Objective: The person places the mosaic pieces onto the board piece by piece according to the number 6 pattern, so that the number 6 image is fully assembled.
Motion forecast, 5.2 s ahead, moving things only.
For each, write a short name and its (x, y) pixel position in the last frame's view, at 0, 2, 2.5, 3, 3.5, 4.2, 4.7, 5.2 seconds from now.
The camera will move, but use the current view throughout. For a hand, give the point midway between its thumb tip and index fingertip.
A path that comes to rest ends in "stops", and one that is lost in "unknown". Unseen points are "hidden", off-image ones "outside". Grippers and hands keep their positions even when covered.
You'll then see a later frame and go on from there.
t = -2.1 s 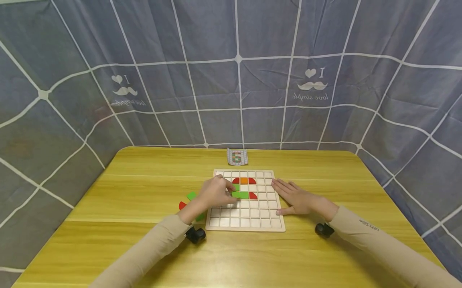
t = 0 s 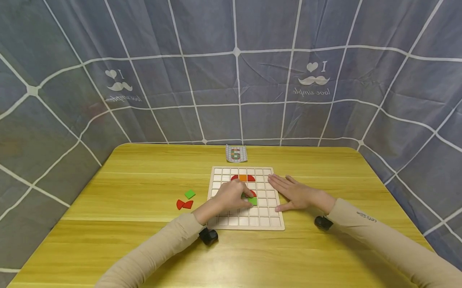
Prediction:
red quarter-circle tile: (188, 205) (188, 205) (188, 205) hidden hidden (188, 204) (189, 204) (198, 202)
left hand: (250, 203) (251, 202) (246, 199) (229, 196) (208, 197) (188, 205) (189, 206) (196, 204)

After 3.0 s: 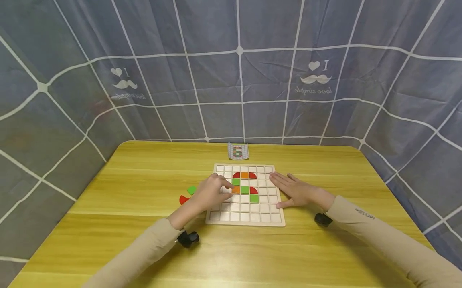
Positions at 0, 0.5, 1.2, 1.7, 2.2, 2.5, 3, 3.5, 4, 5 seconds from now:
red quarter-circle tile: hidden hidden (190, 200) (192, 201) (200, 198) (203, 199) (202, 198) stops
left hand: (231, 192) (210, 193) (191, 201) (191, 202) (198, 200) (201, 197) (204, 198) (201, 199) stops

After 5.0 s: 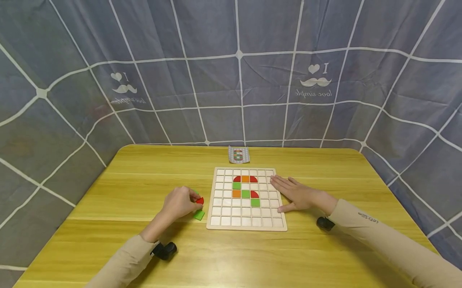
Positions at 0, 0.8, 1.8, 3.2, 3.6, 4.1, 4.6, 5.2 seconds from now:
red quarter-circle tile: (200, 201) (214, 199) (251, 206) (256, 210) stops
left hand: (199, 205) (213, 202) (250, 209) (255, 212) (255, 212) (249, 208) (225, 202) (201, 209)

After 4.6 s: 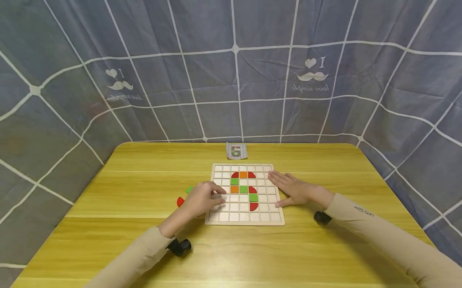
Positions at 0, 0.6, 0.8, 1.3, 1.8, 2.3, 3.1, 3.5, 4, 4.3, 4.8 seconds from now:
green square tile: (197, 211) (197, 211) (198, 210) (198, 210) (198, 210) (201, 205) (228, 204) (241, 206) (245, 206) stops
left hand: (223, 199) (199, 206) (197, 211) (196, 212) (196, 212) (199, 208) (227, 206) (240, 207) (244, 208) stops

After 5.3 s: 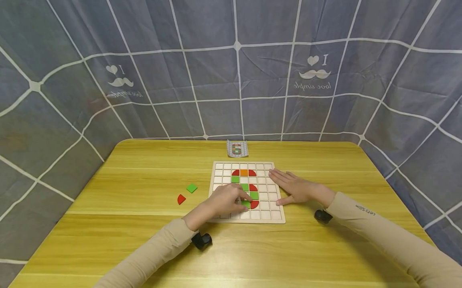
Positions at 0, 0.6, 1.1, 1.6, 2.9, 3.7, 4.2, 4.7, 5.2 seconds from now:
left hand: (248, 206) (247, 206) (246, 206) (239, 204) (178, 201) (180, 202) (180, 203) (182, 203) (188, 204)

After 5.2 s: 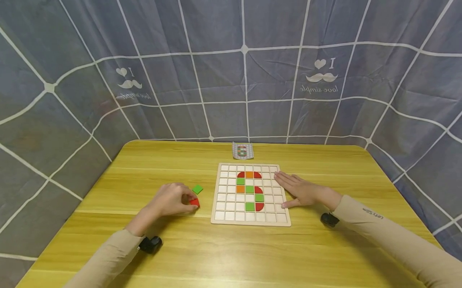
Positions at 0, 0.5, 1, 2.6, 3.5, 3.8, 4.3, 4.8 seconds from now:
red quarter-circle tile: (194, 202) (209, 200) (225, 200) (241, 206) stops
left hand: (194, 205) (208, 203) (224, 202) (239, 207) (240, 207) (234, 201) (215, 193) (199, 190)

